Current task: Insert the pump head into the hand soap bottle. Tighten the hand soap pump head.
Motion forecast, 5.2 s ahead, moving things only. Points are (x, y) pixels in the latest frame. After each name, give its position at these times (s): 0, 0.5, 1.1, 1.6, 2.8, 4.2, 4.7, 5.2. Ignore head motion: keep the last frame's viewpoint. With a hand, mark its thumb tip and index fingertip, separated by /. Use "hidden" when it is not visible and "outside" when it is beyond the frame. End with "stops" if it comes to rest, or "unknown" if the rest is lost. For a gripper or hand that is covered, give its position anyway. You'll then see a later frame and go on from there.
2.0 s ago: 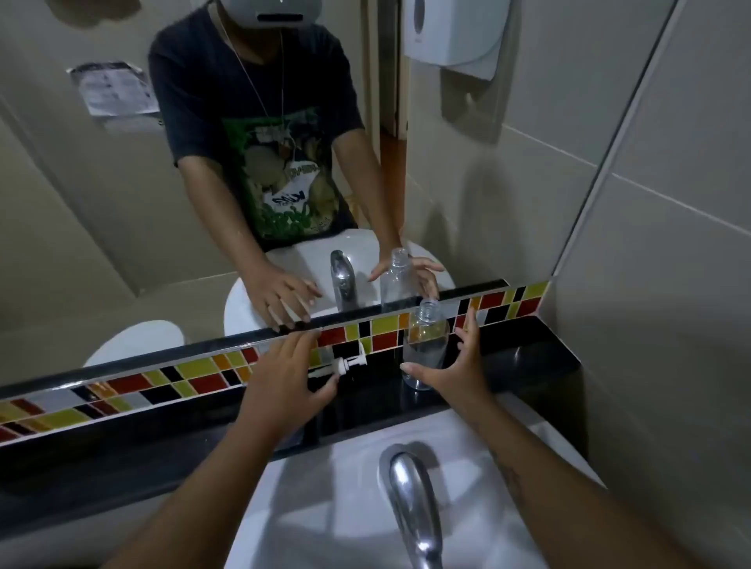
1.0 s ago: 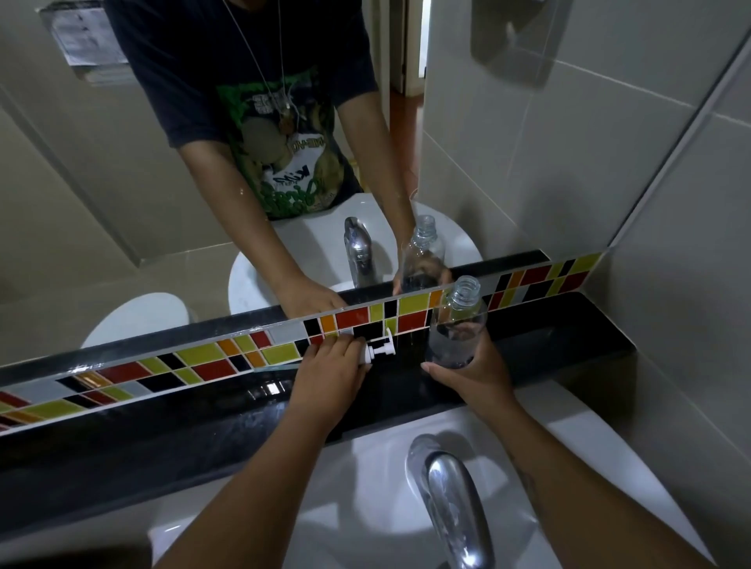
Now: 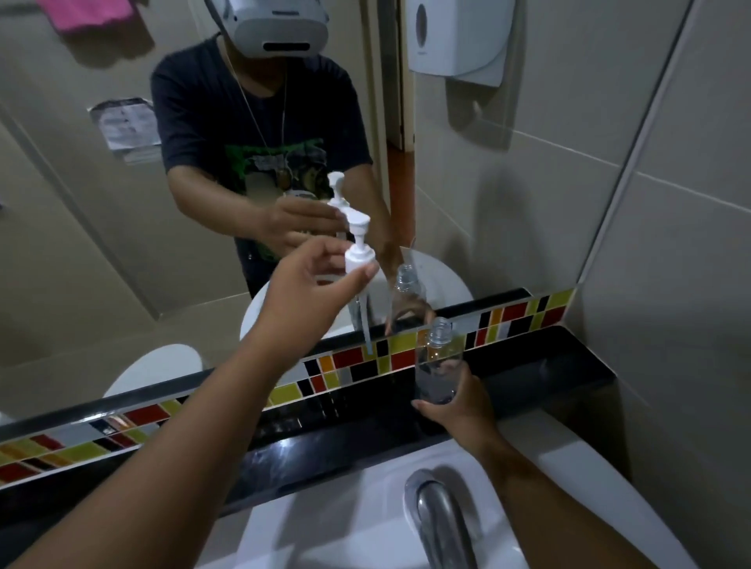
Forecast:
white soap pump head: (359, 257) (362, 209) (413, 262) (439, 304) (439, 311) (443, 319) stops
left hand: (374, 264)/(362, 252) (375, 214)/(368, 207) (424, 270)/(420, 259) (447, 308)/(443, 293) (458, 388)/(428, 325) (458, 397)/(431, 369) stops
right hand: (411, 405)/(440, 369) (412, 407)/(443, 367) (411, 407)/(439, 369) (411, 406)/(439, 363) (473, 376)/(487, 324) (430, 333)/(435, 314) (437, 331)/(429, 306) (430, 334)/(439, 304)

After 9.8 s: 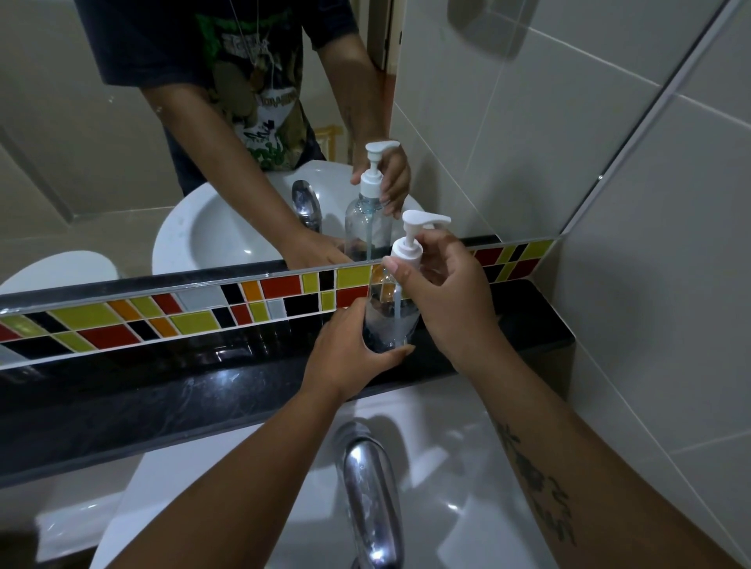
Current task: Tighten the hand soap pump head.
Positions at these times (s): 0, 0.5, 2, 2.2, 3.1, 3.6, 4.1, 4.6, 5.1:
white soap pump head: (406, 252) (407, 253) (406, 252) (405, 253) (405, 254) (401, 255) (399, 253) (396, 253) (382, 257)
clear hand soap bottle: (392, 310) (392, 312) (393, 310) (392, 311) (392, 311) (388, 311) (386, 309) (385, 308) (374, 311)
left hand: (416, 344)/(387, 308) (416, 346)/(385, 307) (417, 344)/(386, 307) (418, 344)/(387, 305) (422, 349)/(380, 301) (416, 345)/(384, 308) (415, 343)/(383, 304) (416, 347)/(375, 300) (386, 352)/(362, 317)
right hand: (389, 260)/(403, 233) (376, 269)/(406, 220) (390, 261)/(395, 237) (373, 261)/(407, 243) (385, 264)/(392, 237) (375, 262)/(398, 238) (377, 260)/(386, 237) (376, 263)/(382, 239) (409, 262)/(414, 184)

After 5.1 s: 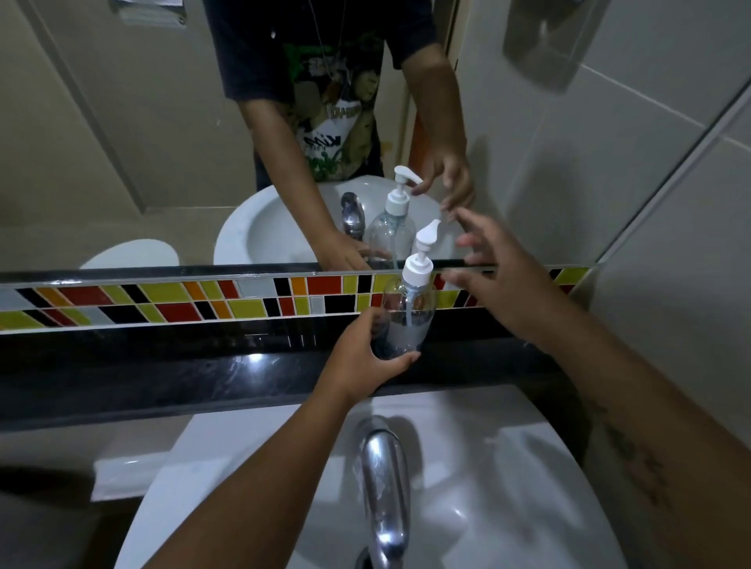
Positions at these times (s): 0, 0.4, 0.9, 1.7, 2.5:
clear hand soap bottle: (405, 318) (404, 320) (404, 320) (405, 322) (357, 311)
left hand: (412, 357)/(393, 322) (412, 358)/(393, 323) (412, 356)/(392, 318) (416, 362)/(382, 310) (345, 349)/(343, 322)
right hand: (442, 274)/(453, 205) (428, 233)/(413, 227) (410, 238)/(423, 238) (462, 249)/(457, 261) (364, 344)/(365, 312)

